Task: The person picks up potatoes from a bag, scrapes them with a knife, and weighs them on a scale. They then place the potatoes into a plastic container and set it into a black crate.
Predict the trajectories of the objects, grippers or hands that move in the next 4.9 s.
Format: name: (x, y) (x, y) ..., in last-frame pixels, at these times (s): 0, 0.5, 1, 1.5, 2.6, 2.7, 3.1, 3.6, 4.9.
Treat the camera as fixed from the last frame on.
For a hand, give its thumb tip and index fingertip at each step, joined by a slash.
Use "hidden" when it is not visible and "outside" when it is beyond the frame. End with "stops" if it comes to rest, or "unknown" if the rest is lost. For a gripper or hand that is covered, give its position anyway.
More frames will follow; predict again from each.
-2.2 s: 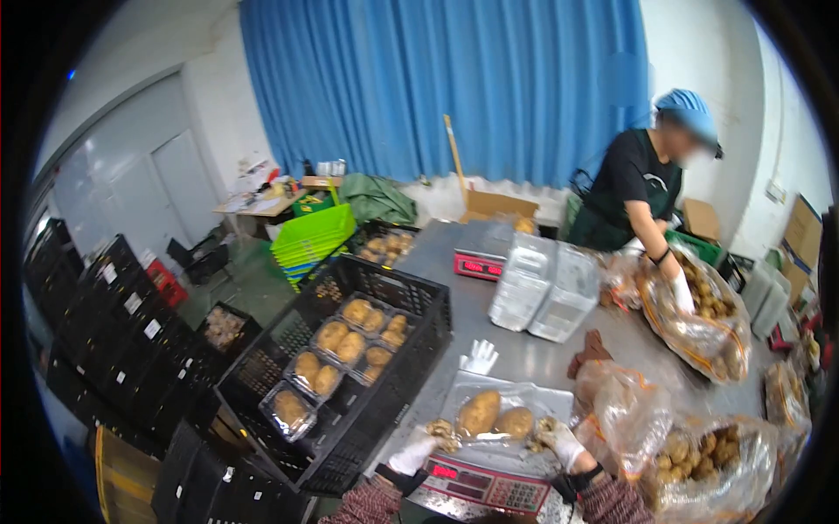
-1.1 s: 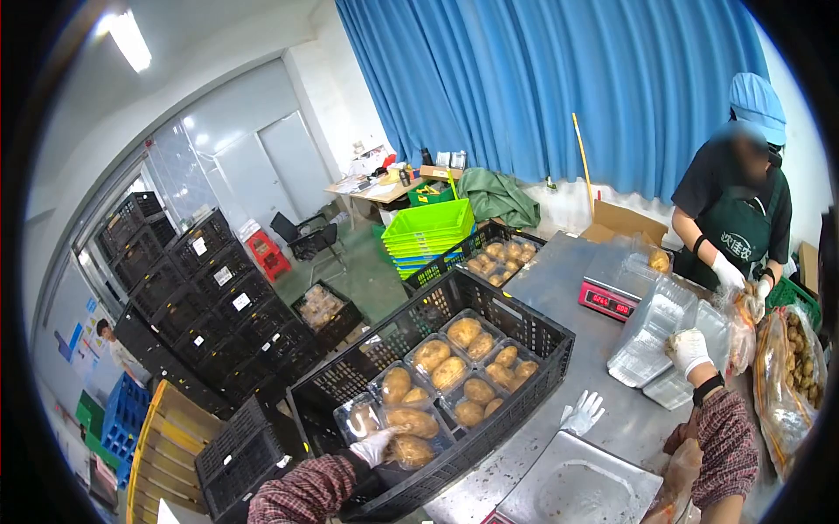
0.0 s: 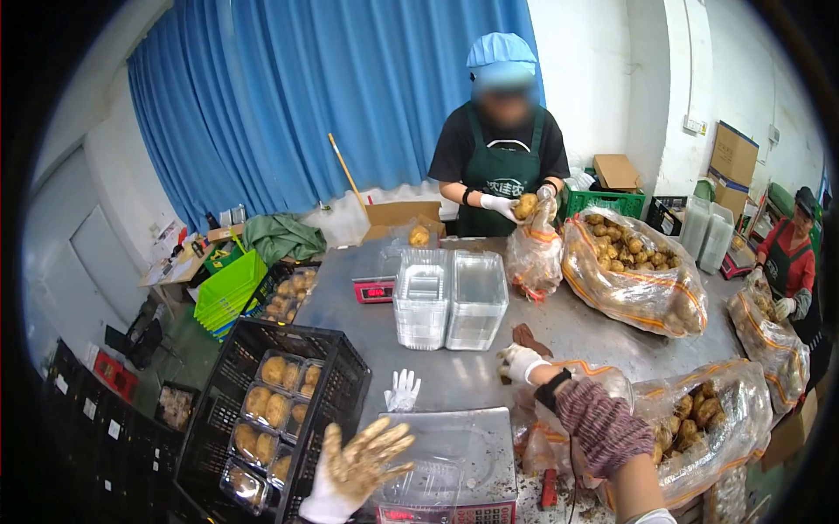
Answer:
brown cloth rag: (530, 341) (513, 344) (460, 360) (496, 360) (486, 364) stops
left hand: (329, 425)/(392, 421) (426, 341)/(455, 349) (415, 363)/(461, 366) (443, 477)/(436, 447) outside/(542, 513) outside/(558, 509) (639, 457)/(633, 444) (604, 447)/(594, 430) (602, 509)/(594, 478)
right hand: (496, 372)/(497, 358) (518, 351)/(525, 340) (460, 363)/(462, 354) (498, 332)/(509, 328) (691, 406)/(687, 384) (704, 409)/(701, 396) (643, 405)/(637, 394) (637, 436)/(635, 417) outside/(624, 485)

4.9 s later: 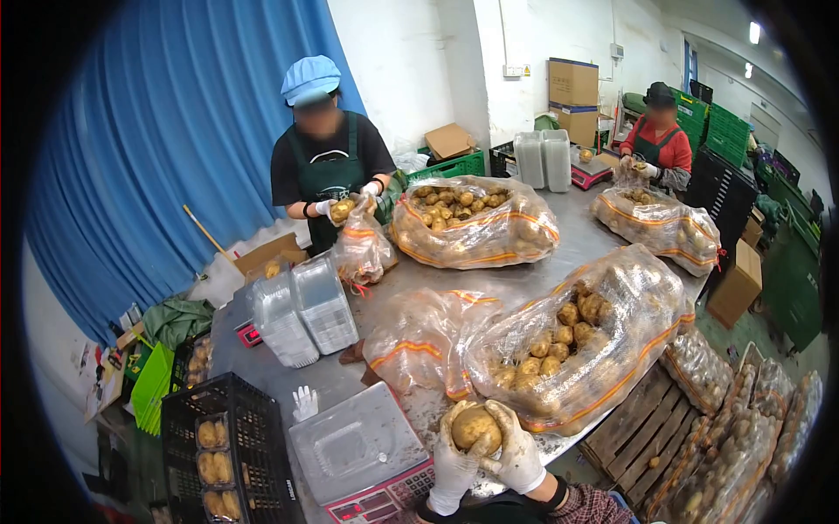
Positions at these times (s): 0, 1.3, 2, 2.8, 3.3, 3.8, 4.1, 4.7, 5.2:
round yellow potato: (476, 430) (471, 444) (440, 445) (429, 443) (427, 445) (429, 444) (429, 447) (448, 431) (450, 440)
red-handled knife: hidden hidden (466, 428) (470, 432) (471, 433) (472, 431) (464, 450) (468, 434) (498, 418)
left hand: (477, 434)/(464, 409) (442, 433)/(471, 425) (412, 431)/(445, 428) (396, 431)/(423, 419) (393, 436)/(419, 423) (394, 437)/(416, 422) (392, 436)/(427, 423) (428, 431)/(427, 410) (459, 446)/(437, 417)
right hand: (471, 457)/(493, 405) (493, 444)/(474, 413) (472, 416)/(469, 413) (468, 441)/(473, 414) (465, 446)/(473, 423) (467, 441)/(476, 417) (469, 440)/(474, 416) (446, 447)/(449, 407) (472, 424)/(472, 414)

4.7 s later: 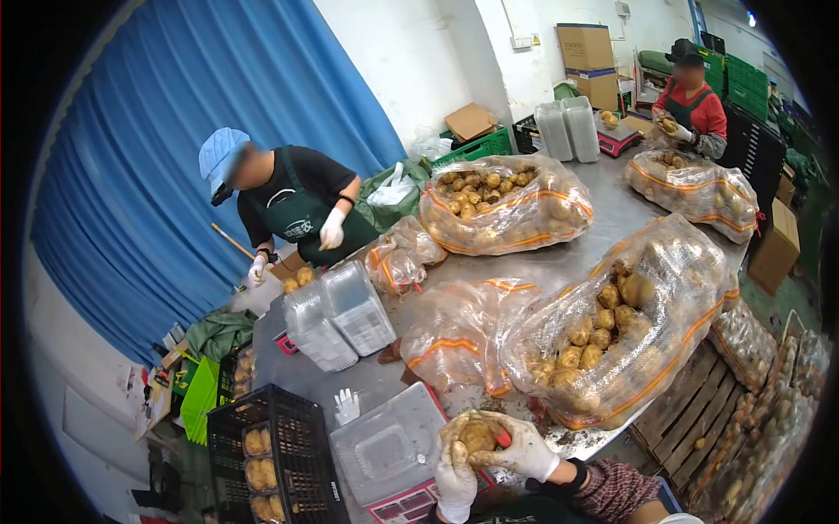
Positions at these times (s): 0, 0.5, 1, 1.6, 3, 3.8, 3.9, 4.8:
round yellow potato: (477, 439) (483, 446) (470, 442) (455, 452) (468, 443) (477, 443) (476, 441) (456, 446)
red-handled knife: (502, 438) (533, 419) (506, 456) (519, 434) (498, 449) (515, 442) stops
left hand: (456, 442)/(457, 418) (490, 453)/(469, 422) (500, 462)/(458, 423) (438, 457)/(450, 426) (434, 435)/(450, 420) (456, 439)/(457, 420) (474, 445)/(456, 414) (479, 461)/(441, 422)
right hand: (475, 457)/(480, 413) (504, 430)/(504, 418) (498, 460)/(510, 439) (503, 449)/(512, 428) (472, 459)/(474, 429) (493, 459)/(483, 425) (496, 457)/(486, 423) (480, 457)/(487, 421)

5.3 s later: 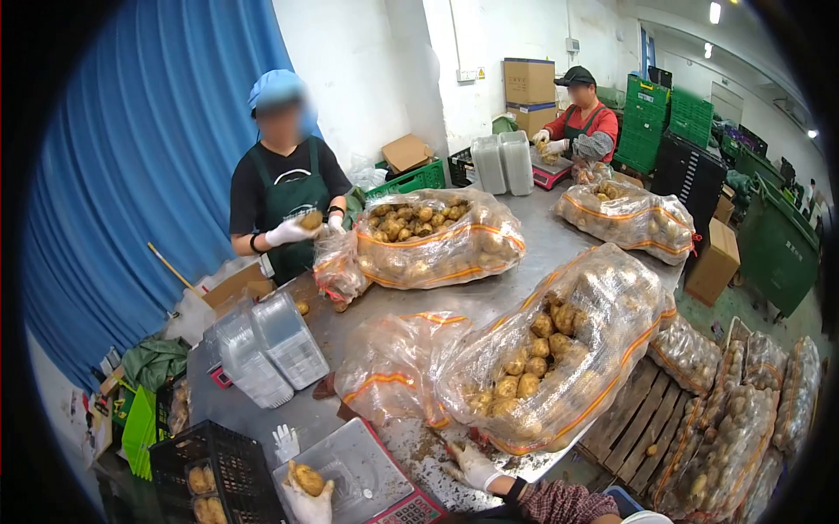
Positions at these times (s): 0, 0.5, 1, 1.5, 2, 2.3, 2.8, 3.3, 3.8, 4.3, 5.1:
round yellow potato: (308, 479) (329, 489) stops
large muddy potato: hidden hidden (547, 352) (436, 457) (393, 478) (407, 477) (409, 475) (409, 470) (405, 471) (403, 471) (409, 476)
red-handled knife: (458, 458) (449, 457) (449, 457) (452, 457) (454, 458) (462, 472) (446, 483) (447, 474) (451, 466) (452, 460) (455, 470)
left hand: (334, 485)/(291, 466) (362, 498)/(324, 473) (419, 495)/(397, 469) (433, 468)/(422, 441) (361, 479)/(385, 459) (370, 476)/(403, 458) (371, 471)/(405, 453) (376, 470)/(400, 451) (372, 471)/(406, 453) (367, 473)/(401, 454) (381, 479)/(401, 458)
right hand: (444, 468)/(449, 444) (564, 358)/(564, 350) (562, 368)/(549, 331) (461, 466)/(456, 434) (455, 467)/(461, 456) (460, 477)/(462, 464) (445, 484)/(455, 468) (448, 473)/(460, 458) (445, 480)/(454, 461) (447, 480)/(459, 460) (432, 473)/(433, 447)

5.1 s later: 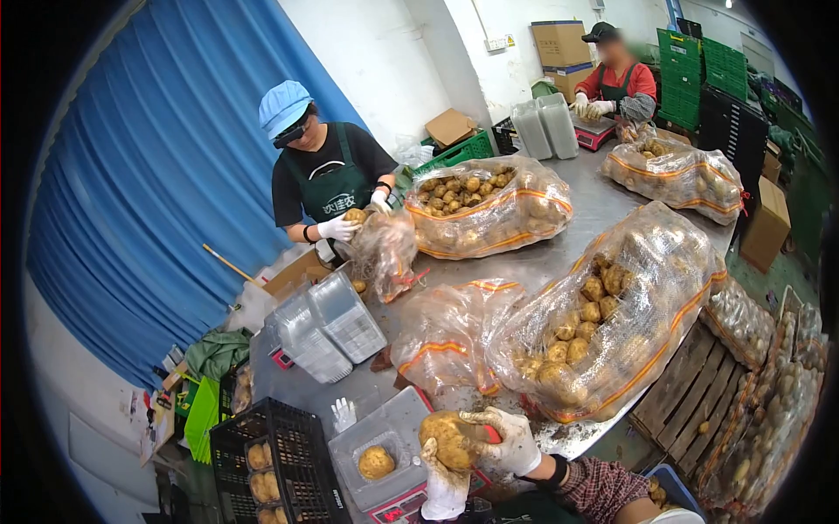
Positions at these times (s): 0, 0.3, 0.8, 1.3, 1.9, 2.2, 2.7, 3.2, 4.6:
large muddy potato: (450, 440) (451, 441) (453, 447) (450, 444) (460, 445) (585, 449) hidden hidden hidden
large oblong potato: hidden hidden hidden hidden hidden hidden hidden (564, 384) (446, 456)
red-handled knife: (490, 434) (512, 417) (498, 407) (489, 446) (492, 411) (612, 451) (641, 388) hidden (487, 440)
left hand: (423, 443)/(445, 423) (417, 445)/(451, 423) (416, 446)/(451, 425) (415, 446)/(448, 427) (426, 445)/(456, 432) (552, 463)/(575, 456) (554, 403)/(533, 373) (580, 422)/(551, 409) (412, 453)/(445, 434)
right hand: (470, 437)/(473, 411) (490, 422)/(495, 399) (476, 421)/(482, 407) (481, 457)/(482, 437) (465, 425)/(467, 401) (584, 474)/(592, 422) (631, 395)/(630, 373) (557, 378)/(557, 365) (473, 453)/(487, 440)

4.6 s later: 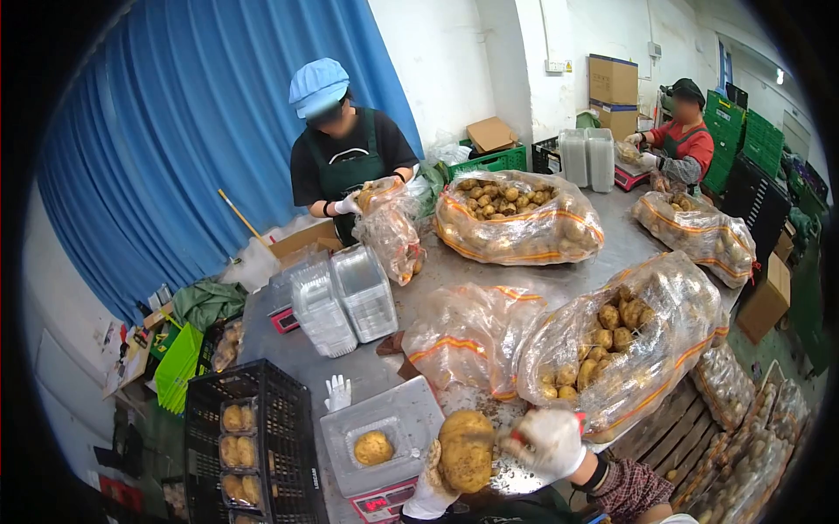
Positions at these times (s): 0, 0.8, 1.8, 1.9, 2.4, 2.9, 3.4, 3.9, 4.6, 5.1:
round yellow potato: (374, 448) (374, 448) (374, 448) (374, 448) (374, 448) (374, 448) (374, 448) (374, 448) (365, 412) (356, 447)
large oblong potato: (467, 451) (470, 442) (498, 441) (496, 442) (494, 440) (493, 442) (484, 439) (460, 434) (374, 440) (368, 435)
red-handled knife: (516, 438) (518, 429) (546, 424) (546, 426) (532, 419) (545, 402) (525, 414) (493, 424) (471, 421) (471, 421)
left hand: (434, 443)/(467, 429) (496, 468)/(451, 420) (457, 435)/(485, 430) (455, 439)/(497, 439) (480, 447)/(484, 430) (464, 445)/(490, 438) (456, 442)/(487, 437) (474, 458)/(466, 435) (385, 452)/(353, 435) (353, 453)/(332, 439)
right hand: (501, 449)/(516, 437) (499, 448)/(520, 437) (530, 443)/(515, 409) (523, 441)/(514, 401) (509, 421)/(514, 392) (523, 408)/(518, 399) (500, 418)/(499, 398) (496, 437)/(501, 406) (357, 432)/(355, 392) (367, 439)/(359, 406)

